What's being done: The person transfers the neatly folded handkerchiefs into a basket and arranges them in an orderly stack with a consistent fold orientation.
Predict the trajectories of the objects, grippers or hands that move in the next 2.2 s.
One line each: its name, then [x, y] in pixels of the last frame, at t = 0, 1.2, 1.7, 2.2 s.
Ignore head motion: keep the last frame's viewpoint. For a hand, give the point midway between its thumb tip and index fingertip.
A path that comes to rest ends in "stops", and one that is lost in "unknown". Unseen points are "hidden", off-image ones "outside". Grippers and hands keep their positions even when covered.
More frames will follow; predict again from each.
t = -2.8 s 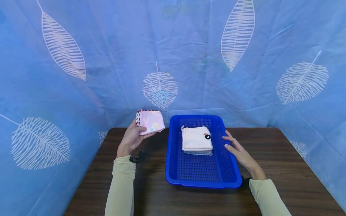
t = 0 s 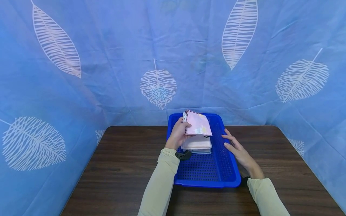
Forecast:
folded pink patterned handkerchiefs: [197, 124] [200, 128] [199, 133] [198, 134]
left hand: [194, 121] [196, 126] [193, 131] [192, 133]

